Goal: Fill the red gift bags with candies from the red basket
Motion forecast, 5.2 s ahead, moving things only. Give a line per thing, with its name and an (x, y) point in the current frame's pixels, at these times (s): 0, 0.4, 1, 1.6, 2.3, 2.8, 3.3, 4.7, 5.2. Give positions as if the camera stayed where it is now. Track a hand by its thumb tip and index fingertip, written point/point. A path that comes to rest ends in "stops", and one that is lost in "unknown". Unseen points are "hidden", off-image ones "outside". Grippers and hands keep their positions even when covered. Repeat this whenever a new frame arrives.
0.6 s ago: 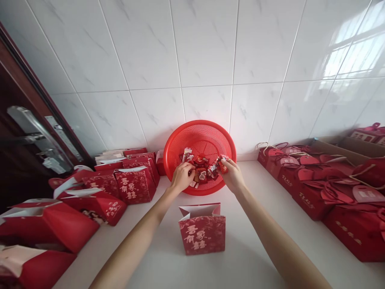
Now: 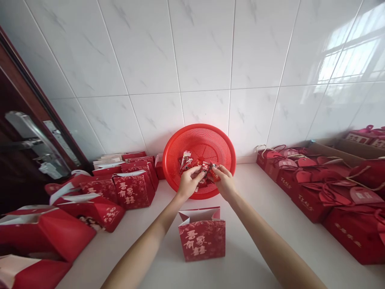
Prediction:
handful of wrapped candies: (214, 171) (211, 174) (215, 174) (215, 173) (217, 170) (214, 172) (214, 166) (221, 165) (219, 167)
left hand: (206, 171)/(205, 166) (205, 174)/(203, 167) (192, 164)/(190, 162) (189, 160)/(187, 159) (190, 160)/(190, 162) (194, 163)/(194, 164) (197, 164)/(200, 163) (184, 165)/(186, 165) (187, 167)/(189, 168)
right hand: (211, 166)/(213, 167) (208, 171)/(210, 171) (212, 168)/(215, 169) (212, 168)/(215, 167) (212, 168)/(215, 168) (211, 167)/(213, 169) (214, 163)/(215, 164) (219, 159)/(222, 161) (217, 161)/(220, 163)

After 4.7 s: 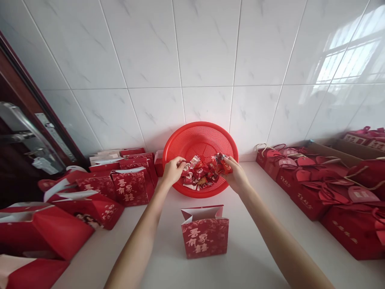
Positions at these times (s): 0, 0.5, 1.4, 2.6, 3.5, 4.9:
handful of wrapped candies: (223, 164) (221, 165) (223, 164) (226, 162) (234, 160) (213, 174)
left hand: (184, 162)/(186, 162) (187, 165)/(190, 165) (181, 162)/(187, 158) (193, 172)/(199, 164) (170, 161)/(164, 151) (199, 207)/(202, 204)
right hand: (222, 157)/(224, 160) (219, 159)/(222, 161) (221, 156)/(222, 158) (226, 154)/(228, 157) (237, 153)/(236, 157) (209, 170)/(205, 169)

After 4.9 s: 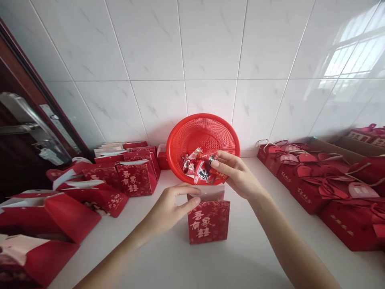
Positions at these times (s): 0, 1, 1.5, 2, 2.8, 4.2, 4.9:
red gift bag with gold characters: (209, 218) (211, 218) (219, 217) stops
handful of wrapped candies: (215, 165) (216, 217) stops
left hand: (201, 197)/(204, 195) (203, 220)/(205, 190) (210, 205)/(212, 193) (206, 165)/(211, 162) (208, 167)/(213, 155) (221, 166)/(219, 158) (216, 168)/(216, 163)
right hand: (212, 161)/(208, 161) (213, 187)/(208, 188) (231, 188)/(236, 195) (237, 181)/(230, 179) (241, 172)/(236, 170) (222, 161)/(224, 167) (221, 167)/(220, 163)

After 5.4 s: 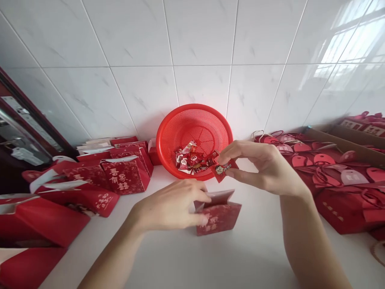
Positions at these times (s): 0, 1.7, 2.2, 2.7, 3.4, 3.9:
red gift bag with gold characters: (217, 214) hidden hidden (203, 207) (207, 180) (214, 187)
red square-wrapped candy: (222, 170) (231, 198) (219, 208) hidden hidden hidden
right hand: (228, 171)/(219, 167) (235, 197)/(223, 206) (226, 208)/(221, 227) (215, 206)/(202, 167) (216, 161)/(210, 157) (220, 160)/(210, 147)

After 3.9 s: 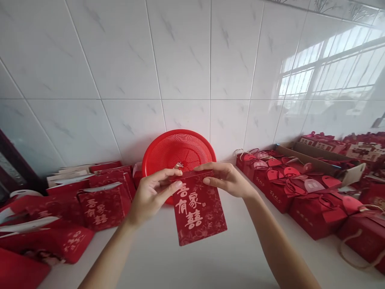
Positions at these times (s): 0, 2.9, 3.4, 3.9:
red gift bag with gold characters: (199, 207) (316, 176) stops
right hand: (203, 181)/(194, 170) (237, 194)/(235, 195) outside outside

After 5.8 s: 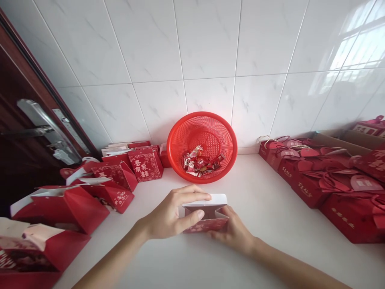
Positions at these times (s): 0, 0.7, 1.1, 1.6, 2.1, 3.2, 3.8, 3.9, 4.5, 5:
red gift bag with gold characters: (205, 217) (196, 221) stops
dark red candy with white emblem: hidden (190, 162) (186, 156) (219, 191) (221, 198) (227, 200) (226, 197) (226, 195) (225, 179) (221, 183)
left hand: (202, 211)/(213, 199) (191, 162)/(192, 159) (191, 158)/(189, 151) (219, 194)/(220, 184) (191, 171)/(192, 171) (205, 162)/(203, 158) (201, 166)/(201, 169) (201, 166)/(200, 165) (203, 168)/(203, 171) (207, 168)/(205, 172)

